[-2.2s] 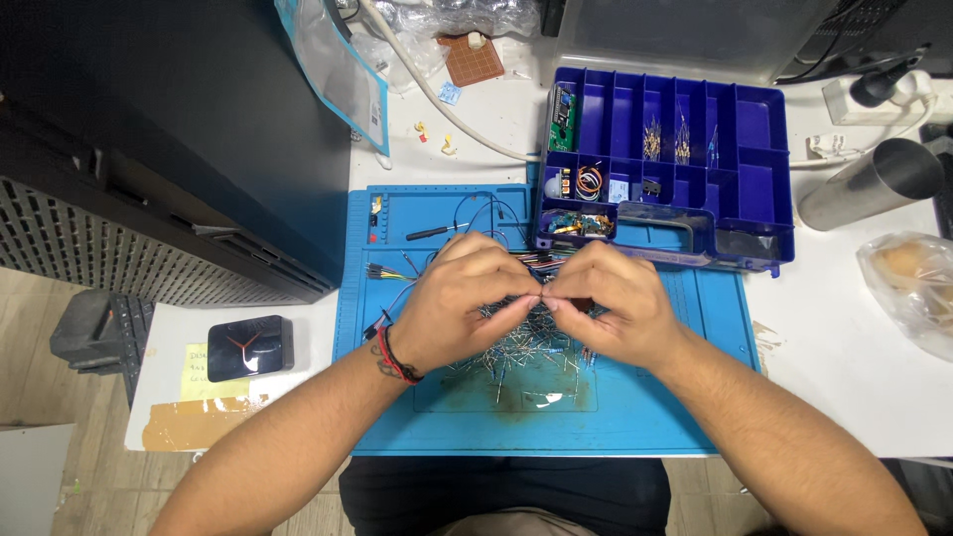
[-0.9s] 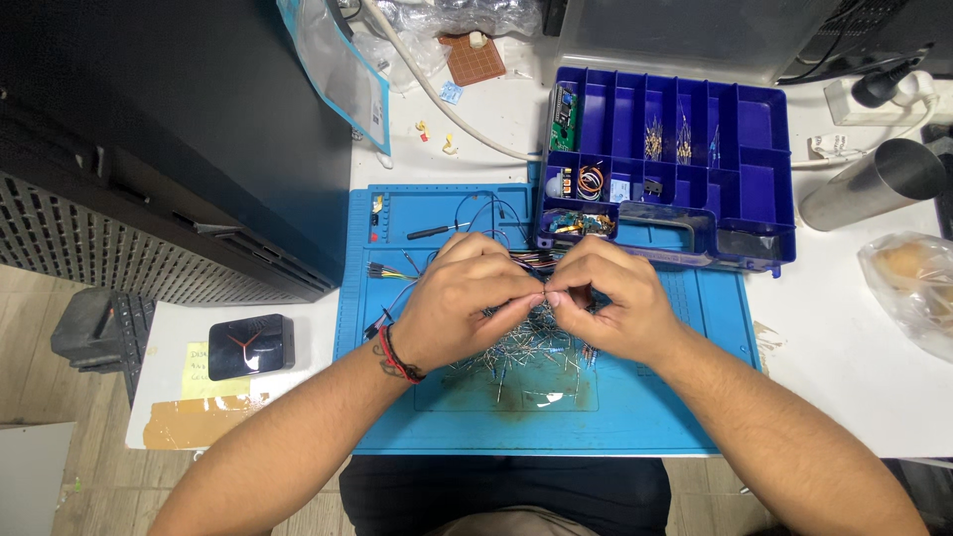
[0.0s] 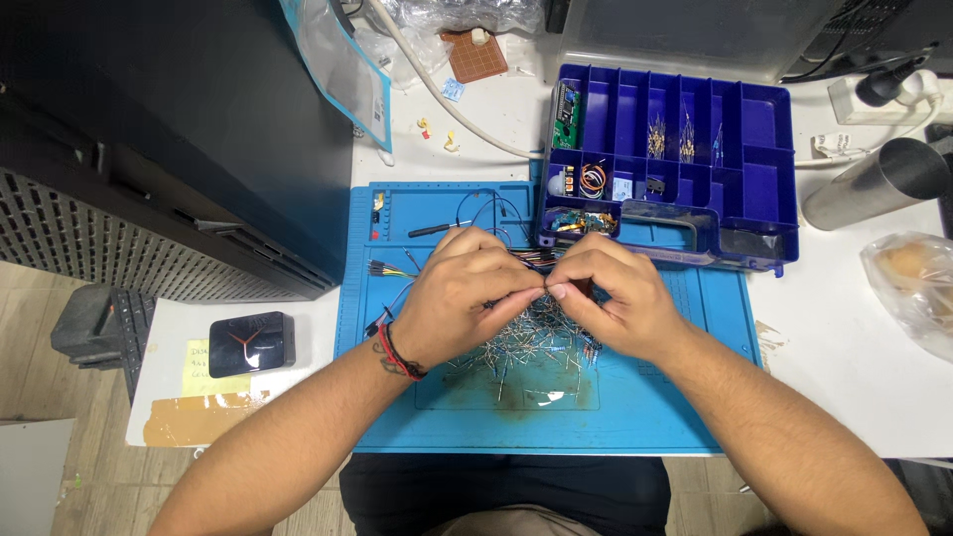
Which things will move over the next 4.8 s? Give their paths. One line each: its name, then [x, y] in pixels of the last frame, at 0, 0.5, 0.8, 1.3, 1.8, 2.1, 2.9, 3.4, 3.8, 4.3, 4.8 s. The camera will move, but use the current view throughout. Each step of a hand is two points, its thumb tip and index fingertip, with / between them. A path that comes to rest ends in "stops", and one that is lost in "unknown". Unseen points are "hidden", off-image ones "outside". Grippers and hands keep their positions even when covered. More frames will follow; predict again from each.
left hand: [538, 288]/[545, 284] [537, 292]/[542, 287] [533, 290]/[536, 285] [536, 293]/[540, 280] [531, 278]/[546, 261] [526, 274]/[534, 263] [505, 306]/[549, 286] [522, 298]/[522, 299] [515, 303]/[519, 302] [530, 287]/[522, 284] [525, 288]/[524, 282]
right hand: [552, 280]/[547, 282] [551, 286]/[540, 285] [542, 302]/[540, 254] [534, 311]/[535, 247] [548, 293]/[553, 232] [640, 173]/[691, 103] [620, 203]/[664, 187] [570, 260]/[587, 237] [574, 259]/[573, 235] [547, 304]/[549, 277] [556, 276]/[549, 277]

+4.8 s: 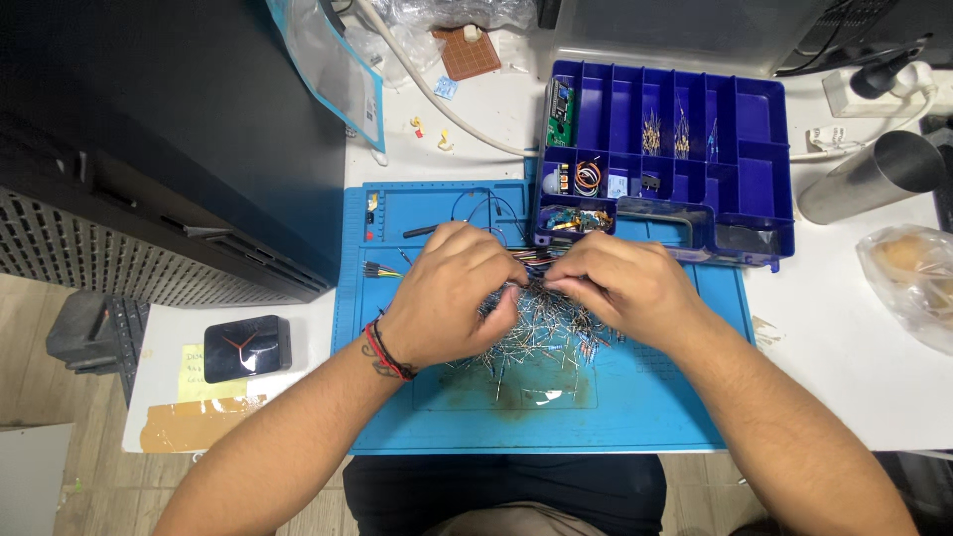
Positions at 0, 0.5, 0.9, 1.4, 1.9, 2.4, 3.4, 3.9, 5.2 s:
small blue resistor with wire leads: [535, 284] [538, 284] [543, 288] [544, 290] [543, 293] [542, 295] [547, 299] stops
left hand: [521, 288]/[520, 282] [529, 285]/[532, 281] [535, 294]/[543, 278] [535, 292]/[544, 287] [539, 297]/[538, 292] [535, 292]/[534, 293] [537, 298]/[546, 294] [535, 297]/[544, 296] [540, 303]/[547, 305]
right hand: [552, 275]/[545, 277] [542, 279]/[538, 273] [547, 281]/[546, 283] [543, 284]/[547, 285] [545, 286]/[546, 287] [542, 294]/[548, 294] [545, 297]/[550, 299] [549, 293]/[554, 291] [541, 300]/[550, 301]

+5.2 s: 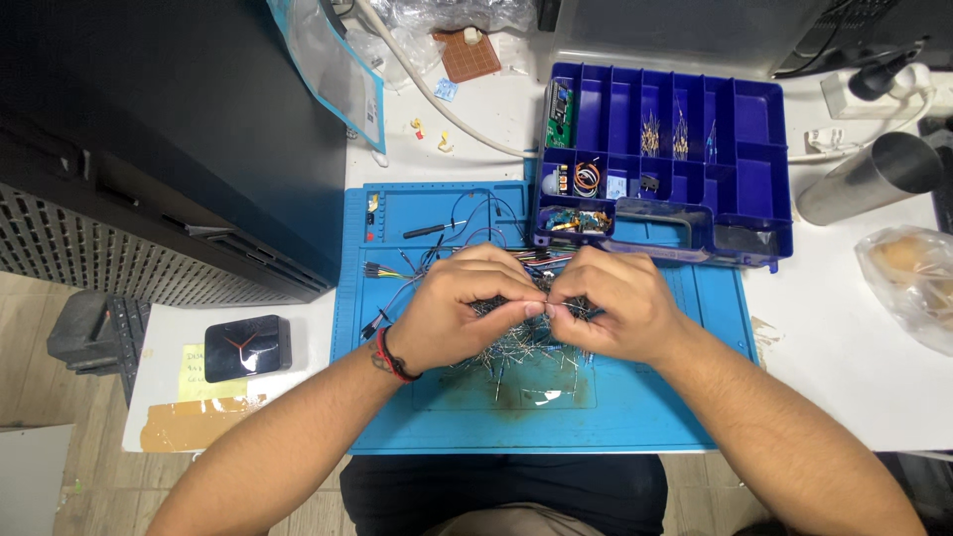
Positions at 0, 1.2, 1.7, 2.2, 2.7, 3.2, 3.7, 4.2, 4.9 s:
left hand: [538, 303]/[545, 305] [538, 296]/[539, 295] [534, 293]/[539, 293] [534, 293]/[539, 288] [532, 290]/[538, 288] [534, 292]/[536, 288] [528, 283]/[531, 284] stops
right hand: [539, 300]/[548, 301] [547, 282]/[546, 283] [546, 286]/[545, 284] [549, 282]/[544, 280] [541, 293]/[546, 283] [550, 286]/[551, 288] [554, 282]/[554, 292] [545, 288]/[548, 290] [554, 287]/[555, 292]

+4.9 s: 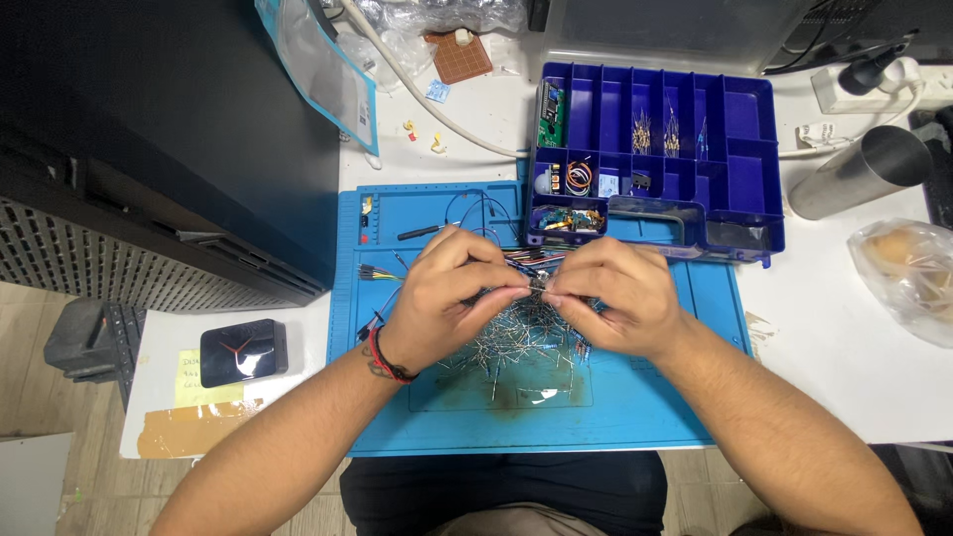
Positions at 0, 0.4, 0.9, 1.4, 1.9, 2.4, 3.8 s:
small blue resistor with wire leads: [538, 289] [666, 159] [707, 117] [707, 137] stops
left hand: [523, 286]/[525, 278] [520, 276]/[518, 245] [513, 272]/[517, 255] [520, 317]/[541, 297] [521, 315]/[536, 301] [523, 295]/[521, 290] [527, 293]/[525, 263]
right hand: [548, 286]/[549, 291] [661, 164]/[665, 172] [712, 138]/[703, 102] [658, 175]/[687, 198] [577, 246]/[589, 248] [565, 262]/[565, 252] [540, 283]/[539, 281]

